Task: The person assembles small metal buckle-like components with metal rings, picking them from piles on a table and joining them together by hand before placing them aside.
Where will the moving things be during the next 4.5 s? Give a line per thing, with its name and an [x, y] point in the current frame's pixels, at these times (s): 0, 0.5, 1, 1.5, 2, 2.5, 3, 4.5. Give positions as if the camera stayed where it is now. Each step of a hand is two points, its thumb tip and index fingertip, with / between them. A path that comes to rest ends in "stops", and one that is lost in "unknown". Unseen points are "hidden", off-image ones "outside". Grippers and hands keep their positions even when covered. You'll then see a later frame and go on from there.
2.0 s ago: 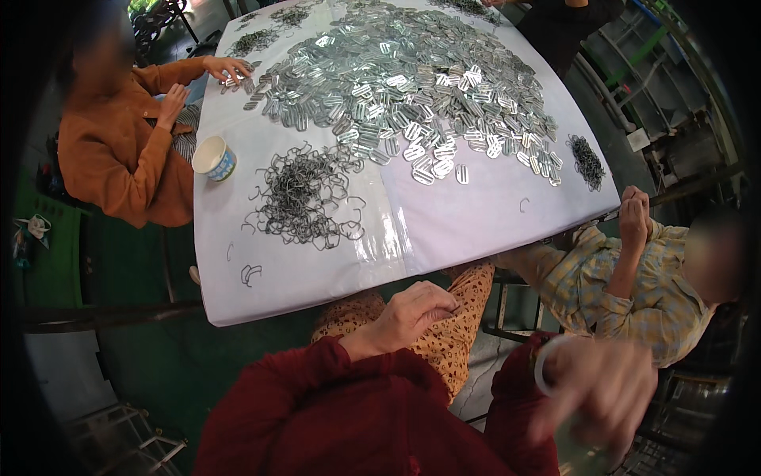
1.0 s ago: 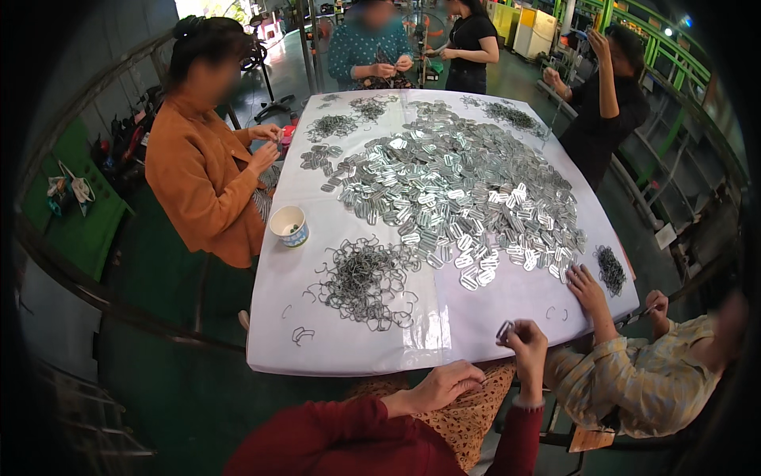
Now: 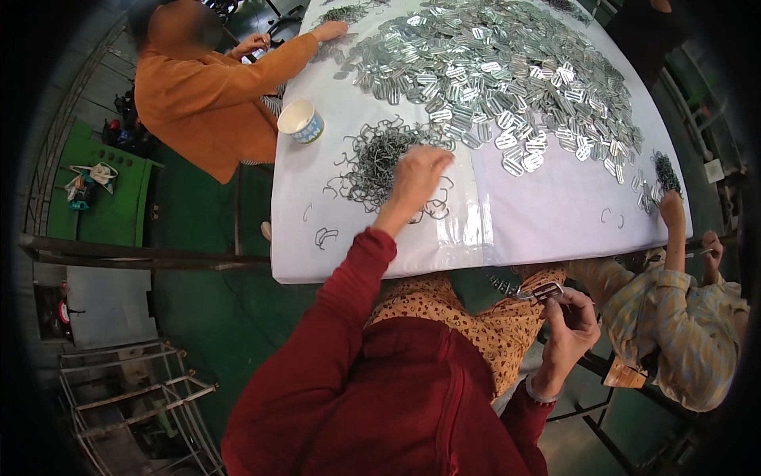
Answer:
slotted metal buckle: [547, 290] [542, 282] [540, 284] [560, 280] hidden hidden hidden hidden
slotted metal buckle: hidden hidden hidden hidden hidden hidden [547, 179] [559, 271]
left hand: [452, 164]/[450, 160] [443, 156]/[446, 148] [512, 191]/[513, 189] [545, 286]/[550, 276] [534, 284]/[537, 280] [524, 289]/[527, 285] [523, 299]/[529, 290] [473, 207]/[475, 189]
right hand: [551, 300]/[560, 291] [546, 292]/[552, 284] [544, 291]/[550, 285] [553, 286]/[562, 280] [563, 272]/[577, 250] [523, 182]/[522, 171] [554, 177]/[555, 166] [560, 281]/[571, 269]

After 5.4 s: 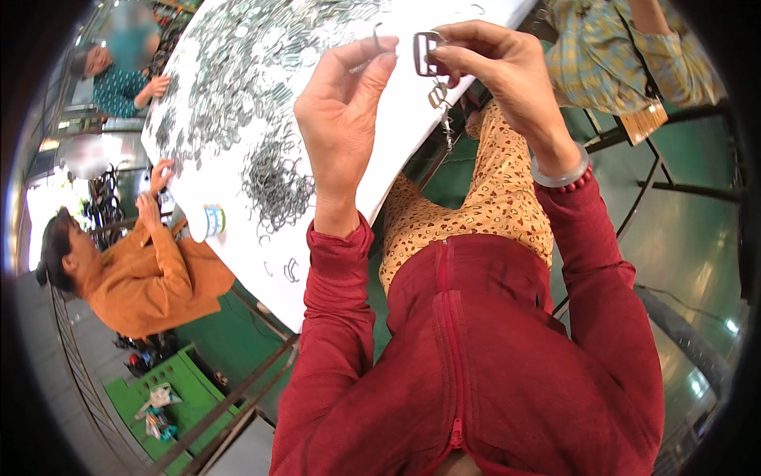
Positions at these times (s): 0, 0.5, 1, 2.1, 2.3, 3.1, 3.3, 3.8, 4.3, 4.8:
long chain of linked metal buckles: [442, 105] [569, 156] hidden hidden hidden hidden hidden hidden hidden hidden
slotted metal buckle: hidden hidden hidden hidden hidden hidden hidden hidden [372, 72] [397, 65]
left hand: [394, 57]/[384, 43] outside unknown

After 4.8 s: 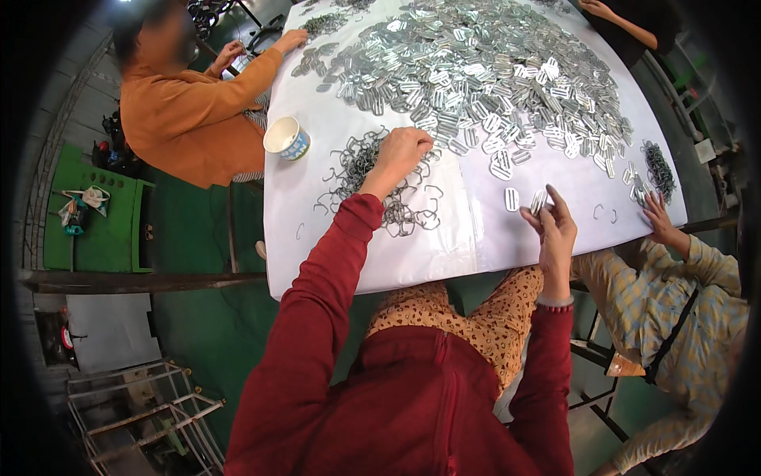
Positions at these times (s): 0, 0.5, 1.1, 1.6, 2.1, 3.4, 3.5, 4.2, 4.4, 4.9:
slotted metal buckle: [539, 202] [535, 225] [523, 243] [522, 246] [501, 255] [517, 264] [517, 265] [515, 271] [521, 265] hidden
slotted metal buckle: [511, 199] [511, 199] [511, 199] [511, 199] [511, 199] [521, 243] [522, 244] [537, 257] [533, 251] [525, 257]
open wire ring: hidden hidden [526, 228] [521, 238] [507, 238] [507, 253] [506, 254] [524, 267] hidden hidden
open wire ring: hidden hidden hidden hidden hidden hidden hidden [437, 152] [507, 199] [526, 252]
left hand: [429, 146]/[429, 142] [415, 126]/[412, 123] [516, 232]/[519, 225] [515, 248]/[514, 239] [503, 246]/[503, 242] [499, 254]/[503, 232] [495, 249]/[498, 220] [433, 157]/[432, 155] [502, 202]/[500, 195] [519, 263]/[518, 253]
right hand: [542, 208]/[546, 188] [538, 234]/[542, 218] [525, 246]/[535, 220] [519, 254]/[524, 236] [545, 255]/[555, 234] [526, 252]/[533, 241] [527, 252]/[534, 241] [542, 266]/[549, 255] [543, 262]/[548, 250] [521, 274]/[526, 254]

